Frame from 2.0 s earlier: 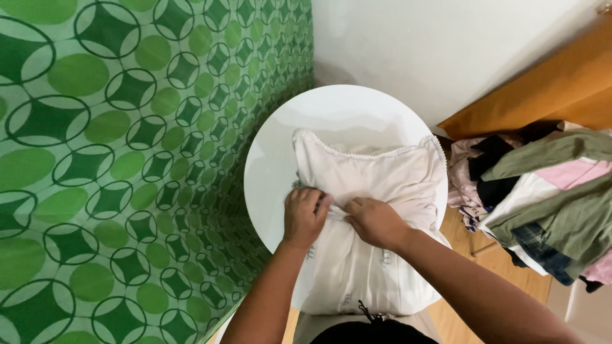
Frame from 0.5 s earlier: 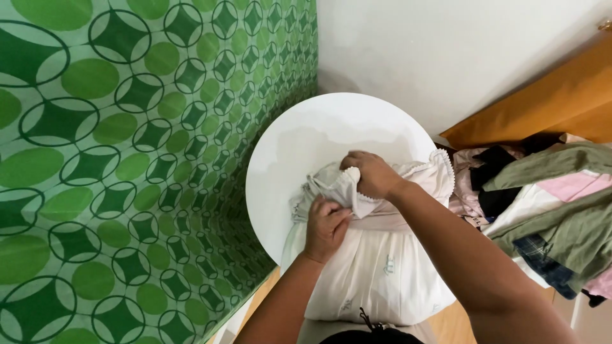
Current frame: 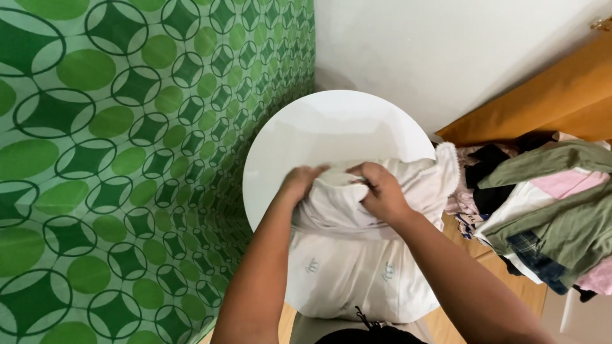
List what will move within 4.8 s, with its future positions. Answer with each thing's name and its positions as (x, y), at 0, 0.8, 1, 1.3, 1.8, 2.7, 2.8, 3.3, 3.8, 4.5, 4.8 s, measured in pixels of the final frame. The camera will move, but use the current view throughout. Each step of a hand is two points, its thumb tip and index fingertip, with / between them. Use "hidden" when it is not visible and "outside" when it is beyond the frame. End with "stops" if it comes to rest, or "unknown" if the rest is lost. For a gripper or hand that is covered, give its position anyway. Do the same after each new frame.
white pillow with green logos: (354, 272) (362, 270) (361, 273) (359, 275) (362, 271) (359, 270) (359, 270) (397, 268) (384, 294) outside (415, 326)
off-white lace-trimmed pillowcase: (368, 201) (368, 199) (367, 204) (367, 205) (371, 198) (373, 189) (375, 190) (372, 186) (359, 206) (524, 202) (464, 155)
left hand: (321, 164)/(311, 169) (309, 199)/(312, 190) (315, 198)/(320, 187) (317, 187)/(325, 184) (307, 196)/(305, 199) (347, 160)/(346, 159) (347, 159)/(346, 157) (403, 251)/(387, 211) (379, 279)/(365, 241) (449, 272)/(448, 234) (383, 191)/(387, 169)
right hand: (358, 188)/(350, 177) (365, 184)/(360, 177) (356, 188)/(349, 177) (355, 190)/(354, 183) (372, 173)/(376, 173) (363, 244)/(363, 238) (369, 248)/(367, 242) (428, 208)/(437, 209) (414, 237)/(395, 237) (554, 300)/(542, 258) (396, 204)/(413, 184)

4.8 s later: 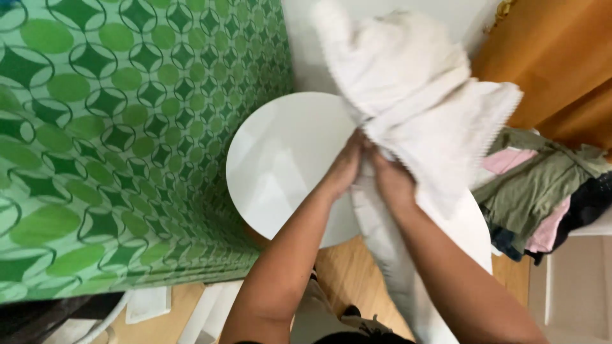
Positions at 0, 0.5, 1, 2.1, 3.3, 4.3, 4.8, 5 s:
white pillow with green logos: (392, 239) (377, 193) (401, 161) (383, 192) (345, 212) (378, 180) (358, 206) (360, 194)
off-white lace-trimmed pillowcase: (416, 100) (293, 131) (301, 117) (313, 124) (299, 117) (298, 125) (299, 129) (288, 121)
left hand: (356, 136)/(360, 124) (271, 167)/(257, 162) (343, 135)/(334, 116) (334, 177)/(327, 164) (230, 147)/(236, 155) (234, 113)/(230, 122) (241, 110)/(220, 104) (332, 104)/(326, 95)
right hand: (370, 149)/(383, 135) (314, 180)/(311, 177) (343, 167)/(345, 138) (382, 137)/(383, 139) (317, 168)/(285, 140) (322, 219)/(314, 219) (349, 139)/(343, 125) (364, 128)/(377, 119)

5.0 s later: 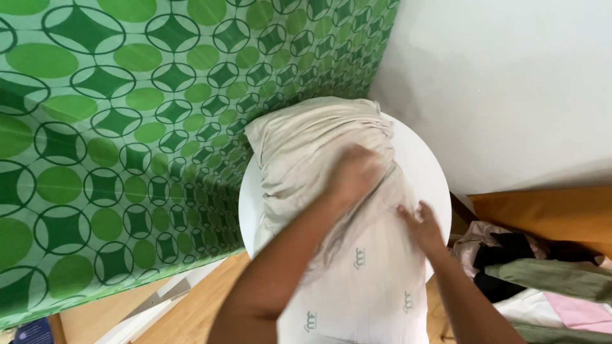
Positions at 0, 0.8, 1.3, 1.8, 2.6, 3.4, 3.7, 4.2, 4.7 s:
white pillow with green logos: (363, 277) (310, 279) (344, 287) (350, 291) (377, 292) (295, 288) (339, 287) (355, 300) (277, 202)
off-white lace-trimmed pillowcase: (320, 167) (321, 176) (325, 168) (332, 176) (345, 175) (343, 186) (347, 181) (358, 181) (346, 77)
left hand: (377, 170)/(375, 157) (400, 243)/(395, 247) (372, 224)/(370, 219) (357, 218)/(351, 219) (428, 234)/(418, 215) (391, 268)/(396, 261) (284, 196)/(270, 187) (321, 204)/(311, 203) (391, 178)/(379, 144)
right hand: (402, 209)/(422, 201) (363, 227)/(365, 205) (404, 213)/(402, 209) (367, 222)/(367, 217) (428, 134)/(419, 146) (393, 109)/(409, 105) (354, 155)/(364, 132) (380, 178)/(397, 159) (365, 156)/(356, 154)

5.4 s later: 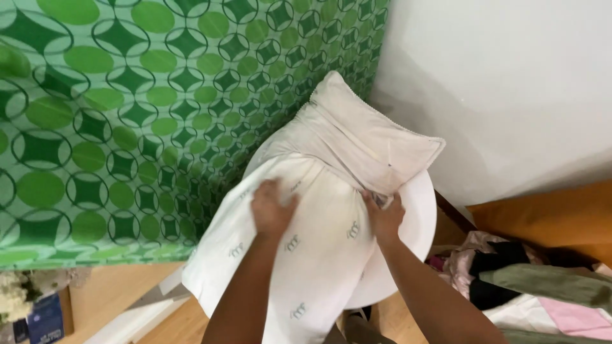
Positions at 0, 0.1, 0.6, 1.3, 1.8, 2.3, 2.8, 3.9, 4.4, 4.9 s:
white pillow with green logos: (311, 234) (311, 232) (355, 225) (385, 229) (387, 230) (365, 253) (383, 252) (382, 296) (355, 267) (358, 270)
off-white lace-trimmed pillowcase: (359, 139) (361, 141) (322, 120) (298, 145) (293, 166) (294, 167) (308, 165) (323, 169) (314, 168) (308, 162)
left hand: (296, 199)/(276, 182) (277, 193)/(242, 177) (309, 237)/(286, 234) (317, 180)/(310, 175) (327, 239)/(323, 231) (333, 234)/(326, 228) (341, 224)/(332, 214) (405, 247)/(403, 247) (281, 237)/(272, 220) (307, 226)/(304, 219)
right hand: (364, 197)/(391, 194) (362, 205)/(384, 207) (377, 147)/(386, 134) (324, 241)/(328, 201) (328, 234)/(329, 201) (362, 180)/(360, 163) (385, 194)/(405, 180) (374, 226)/(372, 215) (400, 229)/(402, 220) (313, 244)/(308, 218)

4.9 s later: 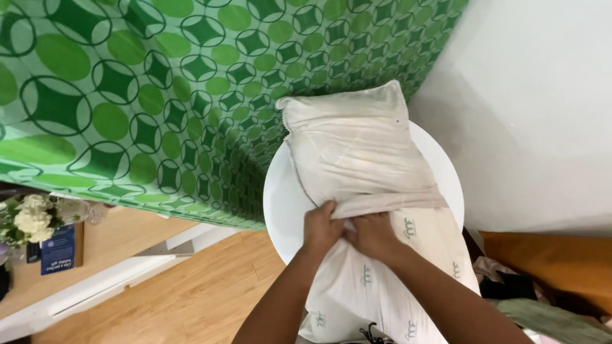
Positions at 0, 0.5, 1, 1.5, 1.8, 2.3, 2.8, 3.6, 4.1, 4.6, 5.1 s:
white pillow with green logos: (382, 268) (389, 256) (400, 256) (426, 250) (420, 256) (390, 264) (384, 290) (363, 286) (380, 253) (380, 274) (374, 277)
off-white lace-trimmed pillowcase: (356, 153) (339, 159) (335, 147) (327, 159) (330, 157) (332, 151) (331, 160) (330, 169) (349, 141) (352, 151) (363, 154)
left hand: (340, 214)/(338, 207) (349, 250)/(345, 251) (356, 210)/(359, 201) (375, 256)/(363, 252) (348, 241)/(347, 227) (369, 207)/(372, 188) (424, 222)/(433, 223) (299, 252)/(291, 244) (351, 194)/(342, 178) (435, 218)/(441, 204) (362, 212)/(360, 200)
right hand: (343, 232)/(344, 206) (342, 238)/(342, 217) (356, 233)/(369, 199) (346, 221)/(353, 194) (362, 234)/(361, 218) (412, 222)/(435, 203) (395, 225)/(394, 217) (401, 240)/(427, 207) (419, 218)/(427, 203) (441, 231)/(431, 232) (372, 281)/(378, 249)

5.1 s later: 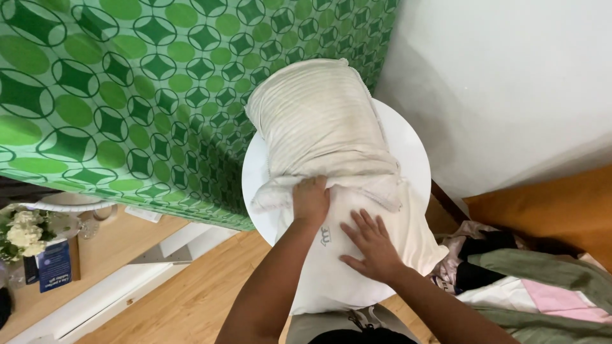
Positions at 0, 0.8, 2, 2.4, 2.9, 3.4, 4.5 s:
white pillow with green logos: (344, 248) (361, 272) (363, 261) (357, 264) (370, 248) (380, 226) (359, 202)
off-white lace-trimmed pillowcase: (320, 134) (322, 156) (321, 156) (312, 157) (312, 148) (312, 136) (298, 97)
left hand: (327, 189)/(324, 178) (358, 261)/(354, 236) (328, 239)/(324, 231) (313, 256)/(310, 235) (299, 237)/(286, 217) (294, 223)/(297, 213) (307, 145)/(300, 133)
right hand: (343, 252)/(345, 221) (344, 216)/(335, 209) (327, 243)/(327, 227) (328, 245)/(329, 229) (322, 310)/(305, 261) (334, 234)/(322, 212) (336, 167)/(315, 152)

